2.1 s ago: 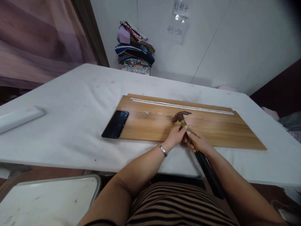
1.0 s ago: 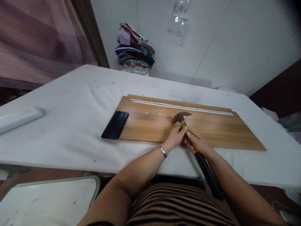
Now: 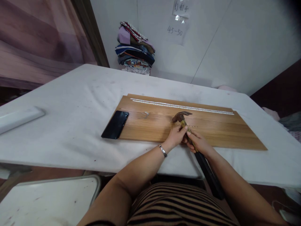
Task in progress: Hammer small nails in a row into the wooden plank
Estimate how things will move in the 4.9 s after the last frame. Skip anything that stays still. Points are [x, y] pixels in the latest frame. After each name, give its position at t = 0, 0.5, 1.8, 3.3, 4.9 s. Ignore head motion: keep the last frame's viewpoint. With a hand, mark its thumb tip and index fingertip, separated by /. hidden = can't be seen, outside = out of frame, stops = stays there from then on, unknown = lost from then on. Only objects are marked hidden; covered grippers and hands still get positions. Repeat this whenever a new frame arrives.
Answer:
claw hammer with black grip: [182, 122] [183, 122] [182, 123] [182, 124] [170, 119]
left hand: [189, 126]/[187, 133] [189, 126]/[187, 132] [189, 127]/[187, 133] [190, 128]/[186, 134] [173, 125]/[172, 123]
right hand: [186, 132]/[186, 136] [186, 132]/[185, 136] [187, 133]/[185, 137] [187, 134]/[185, 139] [200, 114]/[197, 112]

